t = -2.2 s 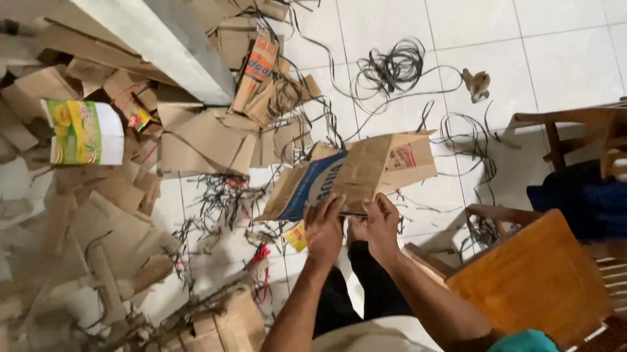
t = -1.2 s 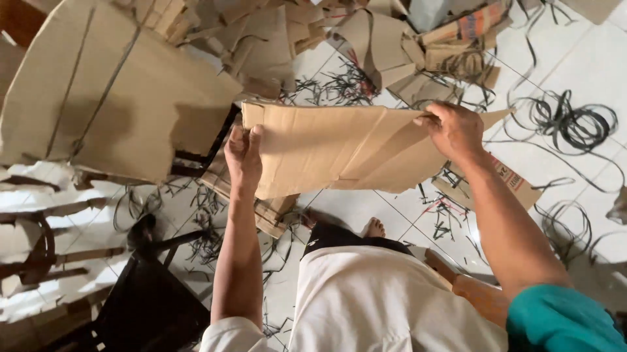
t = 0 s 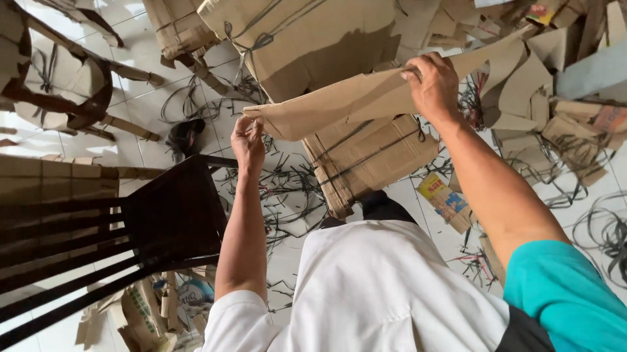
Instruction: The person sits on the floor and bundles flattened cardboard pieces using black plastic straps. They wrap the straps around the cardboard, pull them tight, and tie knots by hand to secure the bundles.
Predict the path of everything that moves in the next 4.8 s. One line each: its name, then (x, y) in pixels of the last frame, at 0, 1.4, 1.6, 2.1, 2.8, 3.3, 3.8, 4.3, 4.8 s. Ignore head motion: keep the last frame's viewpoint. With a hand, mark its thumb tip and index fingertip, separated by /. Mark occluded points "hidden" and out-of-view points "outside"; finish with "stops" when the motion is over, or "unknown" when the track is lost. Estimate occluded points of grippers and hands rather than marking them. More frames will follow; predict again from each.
brown cardboard sheet with blue print: (353, 100) (343, 65) (346, 76) (359, 80) (345, 53) (335, 40) (344, 33) (345, 41) (349, 45)
left hand: (261, 116)/(260, 115) (252, 95)/(249, 96) (261, 104)/(242, 102) (277, 124)/(272, 115) (298, 79)/(266, 72) (286, 57)/(225, 66) (287, 56)/(231, 71) (285, 57)/(229, 60) (281, 67)/(244, 62)
right hand: (404, 72)/(407, 68) (368, 18)/(371, 8) (373, 33)/(377, 31) (413, 31)/(419, 28) (376, 8)/outside outside outside outside outside

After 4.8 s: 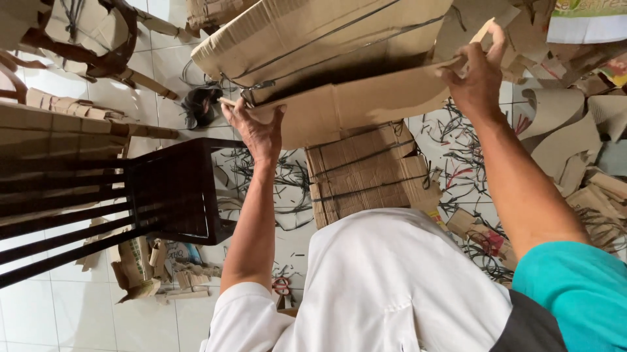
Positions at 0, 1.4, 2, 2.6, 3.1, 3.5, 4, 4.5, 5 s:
brown cardboard sheet with blue print: (358, 106) (320, 90) (293, 122) (293, 122) (347, 91) (356, 90) stops
left hand: (282, 107)/(244, 97) (258, 163)/(223, 157) (263, 145)/(239, 131) (191, 146)/(187, 164) (251, 144)/(234, 131) (278, 117)/(228, 125) (285, 107)/(226, 107) (282, 111)/(235, 105) (293, 123)/(251, 116)
right hand: (433, 61)/(454, 55) (365, 131)/(367, 120) (312, 172)/(321, 151) (395, 163)/(395, 146) (432, 82)/(436, 67) (420, 65)/(457, 26) (414, 55)/(456, 11) (409, 55)/(475, 11) (415, 89)/(466, 51)

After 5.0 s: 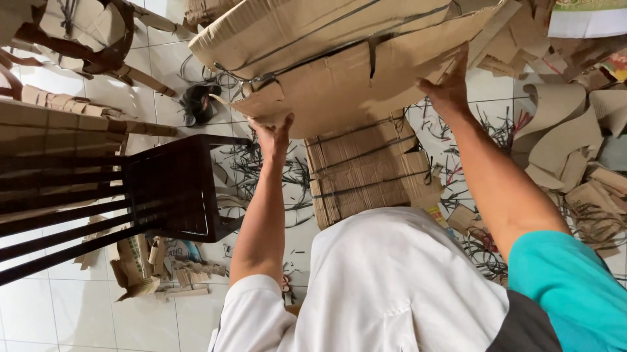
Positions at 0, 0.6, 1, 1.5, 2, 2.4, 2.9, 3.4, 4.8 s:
brown cardboard sheet with blue print: (353, 88) (346, 92) (346, 88) (345, 89) (344, 94) (324, 99) stops
left hand: (292, 115)/(249, 109) (293, 98)/(262, 90) (292, 97)/(274, 92) (295, 97)/(282, 91) (282, 116)/(232, 108) (269, 151)/(260, 144) (254, 239)/(253, 236) (234, 250)/(233, 245) (234, 175)/(239, 167)
right hand: (417, 81)/(469, 41) (395, 68)/(438, 22) (395, 60)/(407, 39) (403, 69)/(408, 50) (409, 75)/(451, 36) (400, 123)/(427, 102) (367, 240)/(381, 239) (343, 260)/(354, 256) (277, 261)/(282, 261)

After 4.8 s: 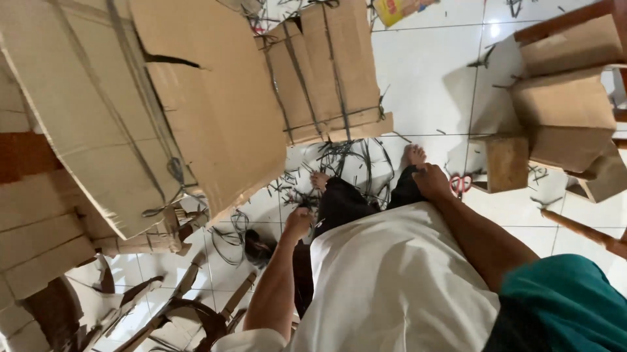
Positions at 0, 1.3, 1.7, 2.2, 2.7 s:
left hand: (314, 214)/(308, 209) (362, 100)/(356, 89) (371, 112)/(364, 104) (379, 125)/(371, 115) (378, 117)/(371, 110)
right hand: (415, 174)/(417, 170) (384, 113)/(381, 109) (411, 64)/(403, 54) (388, 121)/(383, 121) (375, 137)/(379, 135)

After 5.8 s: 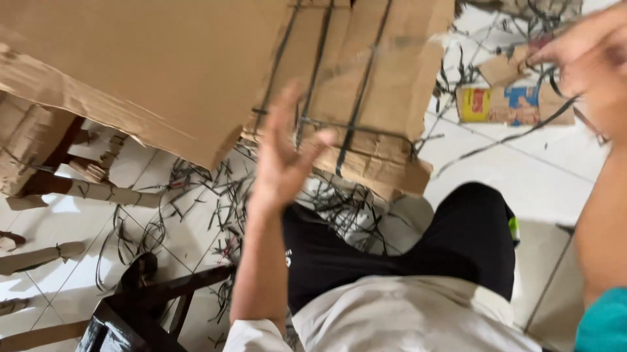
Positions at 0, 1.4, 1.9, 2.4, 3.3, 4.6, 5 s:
brown cardboard sheet with blue print: (147, 68) (147, 68) (147, 68) (147, 68) (147, 68) outside outside
long black plastic strap: (524, 132) hidden hidden hidden outside outside outside

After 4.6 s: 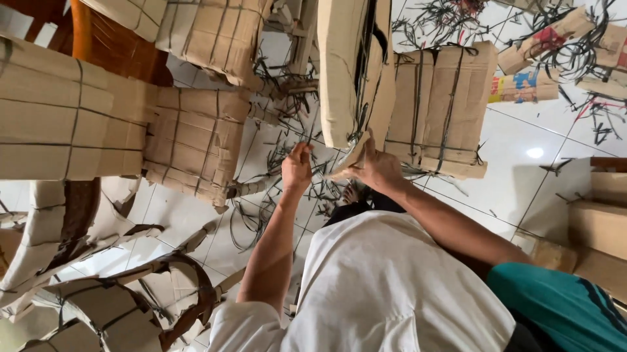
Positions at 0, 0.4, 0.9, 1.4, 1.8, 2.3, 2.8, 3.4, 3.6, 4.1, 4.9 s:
brown cardboard sheet with blue print: (378, 93) (379, 91) (381, 91) (382, 87) (383, 91) (388, 89) (387, 85) (386, 66) (385, 73) (384, 66) (386, 83)
long black plastic strap: (376, 93) (373, 100) (374, 101) (386, 103) (387, 108) (385, 96) (382, 85) (386, 84) (397, 76) (396, 56) (396, 77)
left hand: (305, 151)/(311, 147) (315, 171)/(323, 168) (358, 168)/(359, 169) (367, 161)/(367, 167) (371, 160)/(372, 165) (371, 148)/(371, 152) (372, 151)/(360, 156) (381, 139)/(363, 160) (383, 138)/(363, 161) (371, 150)/(366, 158) (364, 157)/(359, 175)
right hand: (345, 167)/(364, 141) (342, 149)/(360, 159) (358, 164)/(367, 148) (374, 163)/(371, 170) (375, 166)/(371, 176) (371, 180)/(363, 179) (354, 192)/(359, 200) (382, 70)/(384, 80) (402, 31)/(410, 38) outside (404, 6)/(405, 17)

